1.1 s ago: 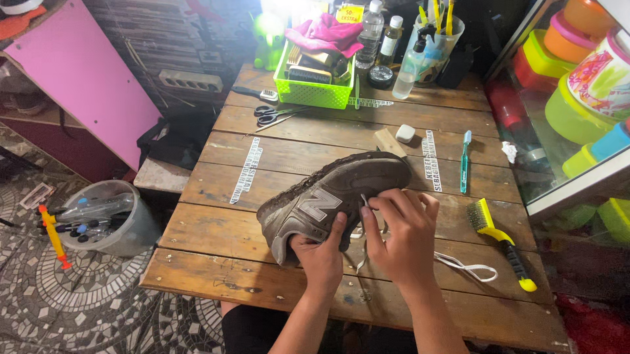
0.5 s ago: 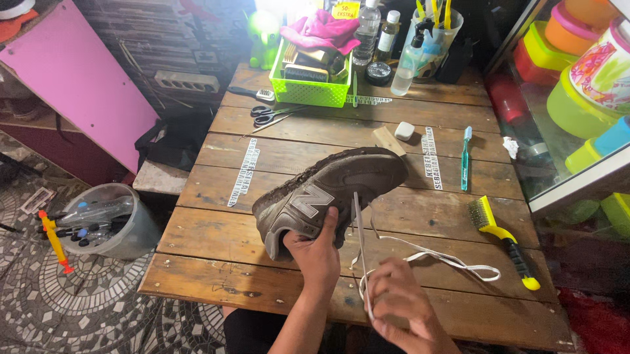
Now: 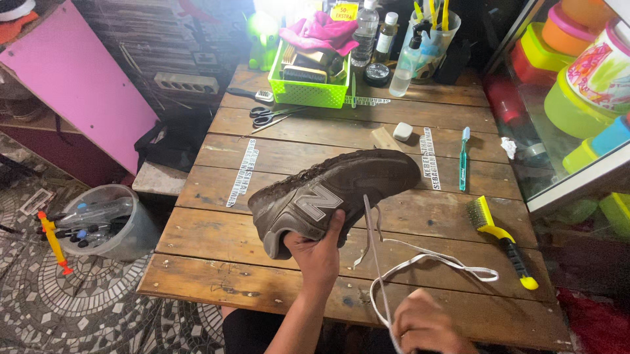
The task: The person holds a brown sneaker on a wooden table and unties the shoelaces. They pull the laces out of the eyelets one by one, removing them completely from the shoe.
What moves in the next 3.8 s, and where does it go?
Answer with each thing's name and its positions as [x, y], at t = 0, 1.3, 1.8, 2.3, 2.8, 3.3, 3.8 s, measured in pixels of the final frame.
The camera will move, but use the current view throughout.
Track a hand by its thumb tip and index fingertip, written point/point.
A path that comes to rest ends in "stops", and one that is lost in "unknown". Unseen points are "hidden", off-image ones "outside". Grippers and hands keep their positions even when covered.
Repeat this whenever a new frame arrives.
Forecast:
brown sneaker: [332, 198] [320, 201] [324, 201] [313, 199] [312, 197] [320, 200] [321, 227]
white shoelace: [411, 260] [436, 258] [400, 284] [421, 257] [421, 255] [403, 264] [442, 262]
left hand: [340, 215]/[334, 216] [331, 210]/[322, 205] [341, 211]/[329, 209] [322, 206]/[315, 204] [316, 209]/[309, 225] [329, 212]/[328, 210] [325, 278]/[318, 260]
right hand: outside [500, 163]/[492, 172] [371, 214]/[376, 209] [433, 222]/[433, 228] [445, 233]/[447, 228] [386, 221]/[384, 222] [532, 263]/[524, 258]

